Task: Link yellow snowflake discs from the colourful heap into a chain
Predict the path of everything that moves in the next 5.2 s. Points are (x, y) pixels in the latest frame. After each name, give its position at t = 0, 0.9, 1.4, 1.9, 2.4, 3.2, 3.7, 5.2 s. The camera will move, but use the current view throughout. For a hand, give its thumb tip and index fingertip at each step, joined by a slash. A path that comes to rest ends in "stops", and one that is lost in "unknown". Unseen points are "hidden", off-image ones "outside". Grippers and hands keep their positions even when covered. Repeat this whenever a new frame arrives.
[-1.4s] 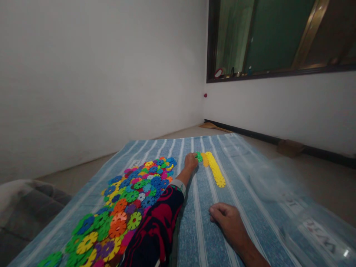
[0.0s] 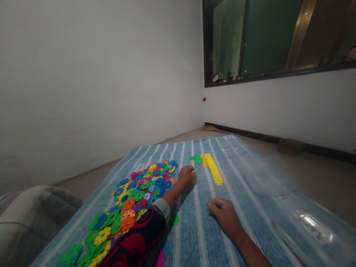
left hand: (193, 173)/(195, 173) (135, 258)/(136, 263) (194, 201)/(196, 200) (198, 182)/(199, 179) (199, 163)/(202, 161) (198, 161)/(201, 159) (201, 164)/(201, 164) (206, 167)/(203, 167)
right hand: (208, 203)/(211, 214) (209, 207)/(211, 217) (213, 197)/(212, 204) (222, 171)/(220, 169) (221, 168)/(220, 167) (220, 167)/(218, 167) (215, 166)/(214, 162) (207, 164)/(208, 163)

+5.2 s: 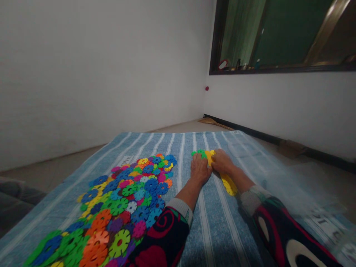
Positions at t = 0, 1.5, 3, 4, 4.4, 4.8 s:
right hand: (213, 163)/(213, 161) (211, 163)/(212, 162) (212, 157)/(211, 154) unknown

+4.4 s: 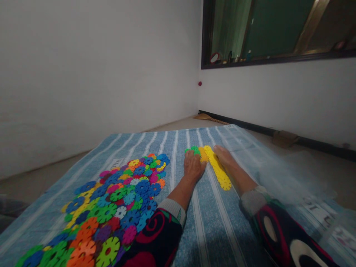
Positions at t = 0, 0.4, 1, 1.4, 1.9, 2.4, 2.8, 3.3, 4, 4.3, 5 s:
left hand: (205, 161)/(200, 161) (206, 161)/(201, 161) (203, 160)/(201, 162) (205, 160)/(202, 161) (193, 157)/(195, 158) (98, 238)/(100, 242) outside outside outside outside outside
right hand: (214, 147)/(216, 154) (213, 147)/(214, 153) (213, 147)/(211, 153) (213, 147)/(212, 153) (223, 159)/(218, 158) (201, 252)/(191, 238) (204, 263)/(197, 253) (208, 266)/(201, 261) (208, 265)/(200, 263) outside/(202, 264) outside/(203, 264)

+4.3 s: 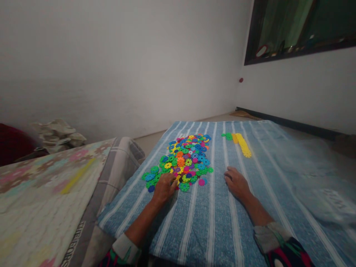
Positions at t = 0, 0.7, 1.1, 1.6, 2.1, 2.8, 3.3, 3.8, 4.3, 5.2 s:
small amber snowflake disc: hidden hidden hidden hidden hidden (180, 174) (181, 173) (176, 173) (214, 155) (230, 140)
left hand: (177, 181)/(178, 182) (176, 177)/(179, 176) (174, 171)/(176, 172) (179, 176)/(181, 176) (174, 181)/(179, 174) (178, 177)/(178, 182) (177, 179)/(178, 182) (176, 174)/(173, 178) (212, 157)/(212, 157) unknown
right hand: (227, 176)/(223, 177) (227, 177)/(224, 177) (227, 176)/(224, 177) (227, 176)/(224, 176) (227, 176)/(224, 177) (228, 176)/(225, 176) (228, 175)/(225, 176) (227, 175)/(223, 175) (232, 163)/(229, 166) (232, 162)/(230, 166)

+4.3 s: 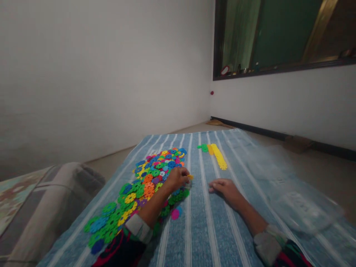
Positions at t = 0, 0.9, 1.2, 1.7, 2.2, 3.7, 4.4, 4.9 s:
small amber snowflake disc: (190, 177) (208, 155) (211, 151) (211, 151) (213, 155) stops

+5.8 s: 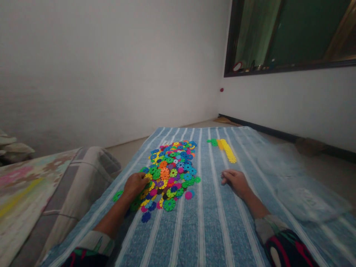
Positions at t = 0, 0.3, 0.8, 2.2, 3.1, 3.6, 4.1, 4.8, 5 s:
yellow snowflake disc: (149, 177) (159, 176) (206, 183) (234, 162) (232, 163) stops
left hand: (148, 179)/(146, 184) (161, 178)/(158, 184) (206, 183)/(206, 192) (203, 194)/(204, 197) (180, 179)/(183, 183) (159, 176)/(161, 172) (163, 179)/(164, 176) (169, 180)/(169, 176) (173, 182)/(173, 176)
right hand: (223, 172)/(222, 176) (221, 174)/(220, 176) (209, 184)/(208, 186) (240, 161)/(238, 158) (213, 183)/(210, 184) stops

